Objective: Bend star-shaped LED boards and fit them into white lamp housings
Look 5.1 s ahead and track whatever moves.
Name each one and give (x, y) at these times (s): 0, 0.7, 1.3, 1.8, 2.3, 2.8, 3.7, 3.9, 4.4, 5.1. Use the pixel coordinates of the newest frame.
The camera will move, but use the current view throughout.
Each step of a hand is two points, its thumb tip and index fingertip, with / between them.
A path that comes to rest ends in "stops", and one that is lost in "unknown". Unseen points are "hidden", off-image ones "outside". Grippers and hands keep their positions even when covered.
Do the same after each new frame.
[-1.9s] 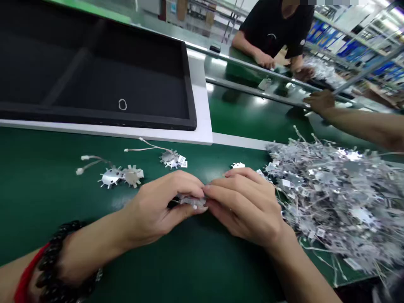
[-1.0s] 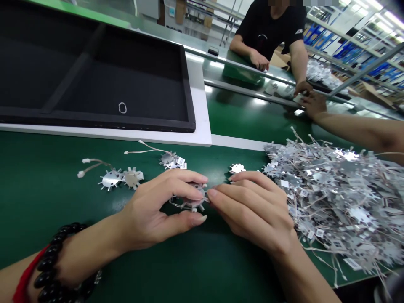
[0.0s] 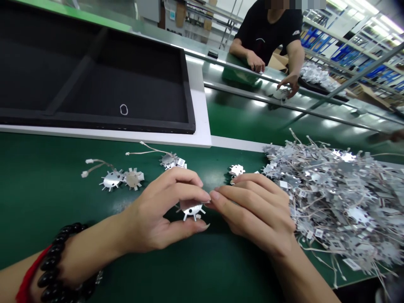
star-shaped LED board with wire: (193, 208) (198, 202) (200, 203) (201, 208) (199, 208) (192, 191) (189, 182) (189, 183) (198, 196) (203, 200)
left hand: (209, 220)/(210, 202) (201, 213)/(215, 199) (207, 222)/(227, 188) (210, 236)/(221, 195) (209, 244)/(224, 189) (208, 221)/(207, 176) (206, 205)/(194, 171) (204, 205)/(191, 172) (200, 213)/(207, 183) (205, 216)/(217, 192)
right hand: (218, 199)/(212, 200) (218, 196)/(217, 196) (222, 199)/(215, 200) (231, 213)/(210, 204) (217, 202)/(209, 200) (210, 196)/(202, 193) (206, 196)/(198, 188) (200, 195)/(197, 188) (216, 199)/(207, 194) (216, 201)/(218, 205)

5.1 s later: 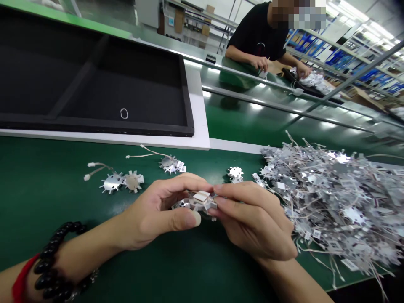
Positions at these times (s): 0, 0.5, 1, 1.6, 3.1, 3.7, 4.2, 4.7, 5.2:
star-shaped LED board with wire: (201, 201) (190, 211) (197, 211) (195, 197) (206, 199) (179, 169) (183, 176) (192, 185) (191, 191)
left hand: (203, 217)/(215, 193) (190, 239)/(211, 217) (197, 255)/(220, 194) (204, 227)/(216, 179) (211, 224)/(213, 181) (191, 176)/(191, 153) (191, 179)/(196, 159) (195, 193)/(204, 172) (194, 176)/(210, 182)
right hand: (214, 202)/(216, 206) (205, 214)/(202, 215) (207, 207)/(206, 210) (209, 201)/(204, 202) (238, 187)/(231, 193) (258, 168)/(246, 173) (197, 189)/(198, 182) (207, 186)/(203, 194) (214, 177)/(211, 186)

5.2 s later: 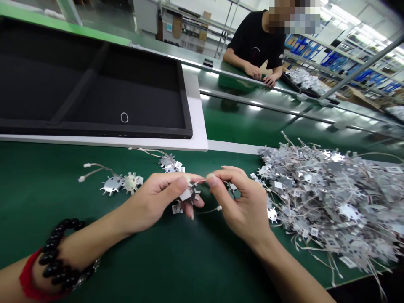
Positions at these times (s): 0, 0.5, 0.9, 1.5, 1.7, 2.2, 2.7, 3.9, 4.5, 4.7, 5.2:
star-shaped LED board with wire: (189, 191) (189, 186) (184, 188) (188, 186) (188, 188) (195, 183) (197, 182) (192, 183) (193, 184) (194, 184) (191, 183)
left hand: (192, 176)/(207, 181) (185, 175)/(205, 172) (185, 172)/(205, 170) (189, 178)/(205, 168) (191, 183)/(205, 169) (192, 194)/(199, 169) (191, 188)/(195, 180) (184, 175)/(180, 191) (193, 177)/(189, 192) (197, 176)/(191, 192) (195, 175)/(189, 190)
right hand: (211, 177)/(208, 185) (214, 176)/(207, 174) (204, 187)/(199, 179) (202, 191)/(200, 177) (198, 192)/(196, 182) (208, 188)/(207, 182) (207, 190)/(205, 184) (199, 192)/(198, 188) (202, 189)/(198, 185) (201, 189)/(198, 186) (207, 188)/(202, 180)

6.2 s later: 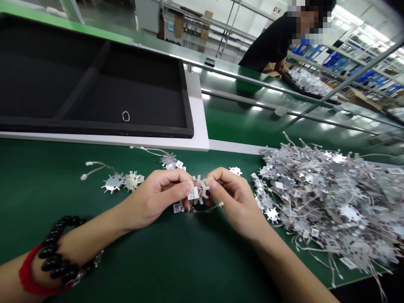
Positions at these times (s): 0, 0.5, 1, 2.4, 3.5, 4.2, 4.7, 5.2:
star-shaped LED board with wire: (199, 190) (197, 192) (196, 189) (196, 190) (197, 196) (266, 67) (214, 80) (209, 72)
round white lamp housing: (280, 111) (280, 111) (280, 111) (280, 111) (280, 111) (280, 111) (280, 111) (167, 77)
left hand: (197, 184)/(190, 204) (200, 179)/(196, 175) (203, 205)/(210, 178) (204, 197)/(207, 181) (206, 194)/(204, 186) (193, 190)/(199, 195) (192, 196)/(207, 197) unknown
right hand: (204, 179)/(208, 193) (200, 181)/(205, 196) (202, 178)/(206, 194) (200, 192)/(200, 196) (199, 203)/(209, 211) (256, 73)/(257, 90) (215, 75)/(213, 79) (208, 64)/(207, 68)

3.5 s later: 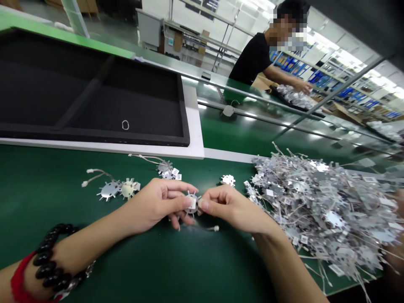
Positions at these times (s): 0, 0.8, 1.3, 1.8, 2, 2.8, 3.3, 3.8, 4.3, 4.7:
star-shaped LED board with wire: (192, 203) (253, 89) (209, 93) (206, 86) (204, 73) (205, 173) (207, 167) (215, 161) (193, 188) (192, 191)
round white lamp housing: (229, 110) (229, 110) (229, 110) (209, 103) (211, 100) (207, 179) (203, 187) (196, 180) (200, 187) (200, 190)
left hand: (200, 200)/(198, 193) (188, 197)/(193, 202) (187, 203)/(201, 204) unknown
right hand: (193, 209)/(203, 218) (245, 93)/(246, 107) (210, 89)/(209, 92) (204, 79)/(203, 83) (203, 70)/(204, 79) (207, 184)/(202, 198) (210, 174)/(210, 186) (218, 166)/(216, 178) (196, 190)/(206, 212) (193, 193)/(214, 208)

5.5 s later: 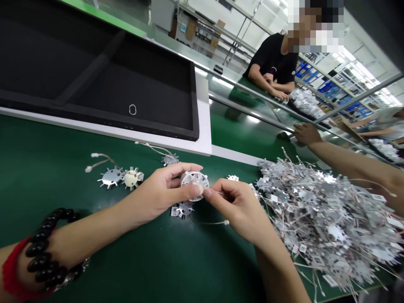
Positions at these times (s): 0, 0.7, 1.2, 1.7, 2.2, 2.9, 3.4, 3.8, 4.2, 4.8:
star-shaped LED board with wire: (196, 186) (190, 184) (190, 186) (191, 198) (197, 199) (194, 195) (196, 199) (187, 199) (185, 200) (189, 184)
left hand: (206, 182)/(202, 169) (199, 175)/(201, 173) (199, 179)/(200, 172) (197, 204)/(205, 178) (202, 224)/(215, 182) (198, 205)/(209, 183) (200, 208)/(211, 187) (204, 210)/(205, 181) (200, 209)/(203, 191) (210, 190)/(195, 164)
right hand: (203, 189)/(215, 208) (213, 189)/(207, 192) (213, 192)/(205, 194) (204, 216)/(205, 199) (220, 201)/(216, 205) (220, 194)/(216, 197) (218, 189)/(218, 200) (212, 196)/(212, 203) (209, 200)/(209, 208) (197, 202)/(202, 172)

